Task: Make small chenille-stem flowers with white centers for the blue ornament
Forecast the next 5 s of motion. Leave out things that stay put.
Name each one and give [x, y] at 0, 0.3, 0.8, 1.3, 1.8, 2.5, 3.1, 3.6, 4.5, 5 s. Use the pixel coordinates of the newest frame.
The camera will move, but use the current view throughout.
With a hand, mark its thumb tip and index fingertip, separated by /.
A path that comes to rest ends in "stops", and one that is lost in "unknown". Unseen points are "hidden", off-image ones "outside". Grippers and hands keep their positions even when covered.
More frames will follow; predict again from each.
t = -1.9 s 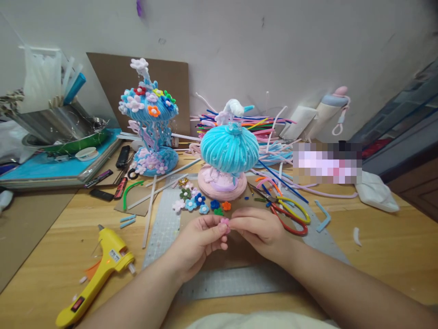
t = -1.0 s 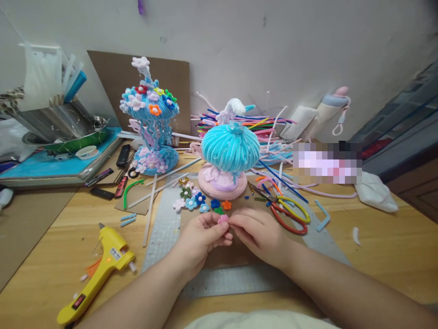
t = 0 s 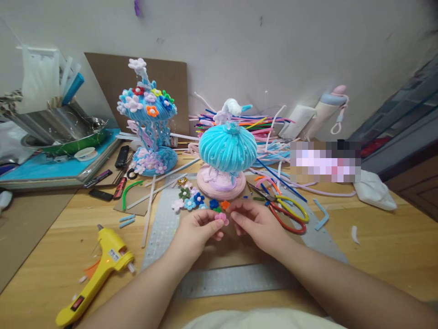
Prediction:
pink chenille-stem flower: [221, 218] [225, 223] [224, 227] [224, 228] [223, 225] [227, 232] [226, 229] [223, 229] stops
left hand: [231, 220]/[228, 222] [232, 222]/[226, 227] [234, 228]/[228, 231] [232, 223]/[227, 228] [231, 222]/[224, 227] [237, 227]/[227, 233] [233, 224]/[227, 230] [233, 223]/[227, 230] [232, 223]/[226, 231] [234, 228]/[228, 233]
right hand: [229, 215]/[227, 216] [232, 223]/[229, 224] [230, 229]/[223, 230] [230, 227]/[226, 232] [338, 161]/[334, 149] [335, 173]/[345, 161] [282, 185]/[275, 180] [232, 232]/[228, 237] [233, 232]/[227, 233] [232, 234]/[228, 237]

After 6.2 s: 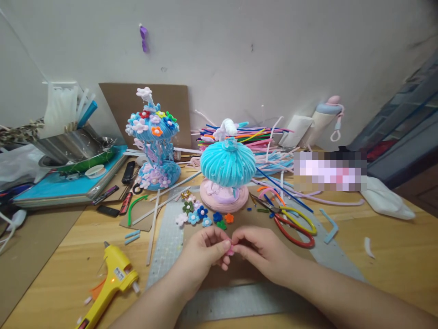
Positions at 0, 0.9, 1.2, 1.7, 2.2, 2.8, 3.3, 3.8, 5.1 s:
pink chenille-stem flower: [231, 249] [229, 246] [229, 244] [229, 243] [233, 249] [232, 239] [234, 241] [232, 239] [230, 242]
left hand: [236, 241]/[230, 244] [234, 240]/[232, 250] [238, 242]/[234, 250] [239, 245]/[233, 249] [233, 250]/[233, 261] [234, 236]/[228, 246] [230, 243]/[233, 249] [236, 237]/[228, 243] [236, 238]/[229, 238]
right hand: [234, 248]/[232, 252] [239, 247]/[232, 250] [239, 250]/[235, 254] [241, 250]/[234, 252] [240, 251]/[241, 258] [233, 232]/[235, 243] [238, 223]/[238, 244] [232, 234]/[235, 241] [226, 245]/[229, 247]

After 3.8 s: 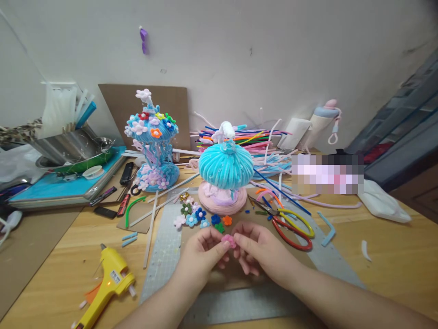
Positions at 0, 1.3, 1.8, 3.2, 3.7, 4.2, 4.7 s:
pink chenille-stem flower: [229, 241] [227, 244] [223, 241] [227, 252] [227, 251] [229, 256] [230, 255]
left hand: [233, 240]/[225, 246] [233, 240]/[226, 241] [228, 238]/[225, 242] [232, 250]/[234, 260] [233, 251]/[232, 259] [238, 256]/[231, 260] [236, 256]/[230, 260]
right hand: [229, 236]/[232, 243] [223, 248]/[226, 250] [223, 237]/[225, 238] [233, 254]/[230, 256] [236, 254]/[231, 254] [236, 259]/[234, 261] [236, 258]/[233, 261]

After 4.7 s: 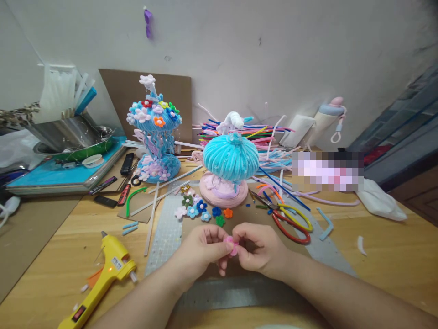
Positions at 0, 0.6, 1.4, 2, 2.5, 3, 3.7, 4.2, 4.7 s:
pink chenille-stem flower: [232, 245] [224, 235] [227, 239] [228, 233] [227, 234] [229, 238] [230, 239] [229, 241] [226, 241]
left hand: [239, 245]/[232, 250] [233, 232]/[228, 234] [236, 237]/[229, 239] [236, 231]/[229, 235] [233, 234]/[231, 238] [233, 235]/[232, 239] [233, 237]/[233, 242] [232, 232]/[227, 235] [232, 232]/[226, 237]
right hand: [237, 248]/[234, 250] [233, 245]/[229, 246] [232, 242]/[231, 247] [228, 229]/[232, 234] [231, 235]/[225, 234] [235, 237]/[231, 240] [236, 240]/[235, 242] [234, 240]/[231, 244] [232, 243]/[229, 247]

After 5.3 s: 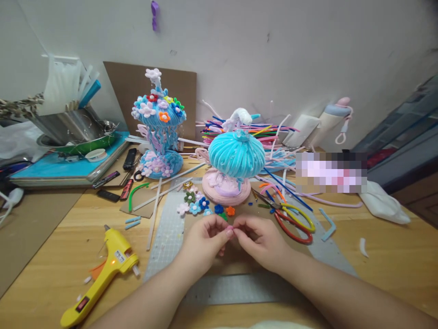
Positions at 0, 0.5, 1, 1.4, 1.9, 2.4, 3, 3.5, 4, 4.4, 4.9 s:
pink chenille-stem flower: [229, 231] [232, 234] [232, 235] [234, 239] [236, 241] [238, 246] [237, 244] [233, 234] [232, 232] stops
left hand: [240, 229]/[231, 233] [239, 229]/[231, 232] [237, 228]/[230, 230] [238, 235]/[234, 235] [239, 234]/[233, 236] [242, 243]/[232, 240] [242, 238]/[233, 238] [242, 232]/[230, 233] stops
right hand: [235, 230]/[233, 235] [232, 233]/[236, 237] [233, 231]/[231, 232] [237, 239]/[236, 240] [237, 242]/[235, 240] [241, 249]/[240, 249] [241, 245]/[240, 247] [235, 230]/[235, 236] [234, 234]/[235, 239] [234, 234]/[233, 243] [232, 230]/[236, 235]

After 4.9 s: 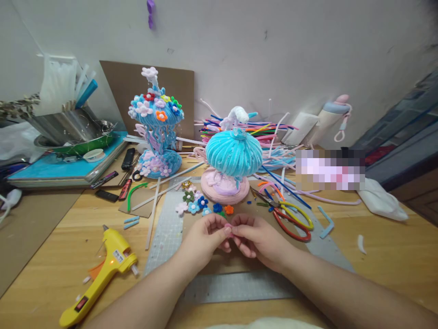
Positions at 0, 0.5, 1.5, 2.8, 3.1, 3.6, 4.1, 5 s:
pink chenille-stem flower: [229, 229] [231, 240] [233, 238] [227, 228] [229, 228] [231, 235] [230, 230] [231, 237]
left hand: [238, 228]/[230, 232] [235, 231]/[233, 241] [237, 233]/[231, 238] [237, 227]/[231, 231] [237, 230]/[227, 233] [236, 235]/[233, 238] [236, 226]/[233, 233] [236, 234]/[235, 241]
right hand: [230, 228]/[233, 234] [230, 238]/[232, 236] [234, 241]/[234, 241] [233, 231]/[231, 231] [232, 230]/[231, 235] [234, 235]/[239, 242] [231, 228]/[232, 229] [236, 239]/[235, 244]

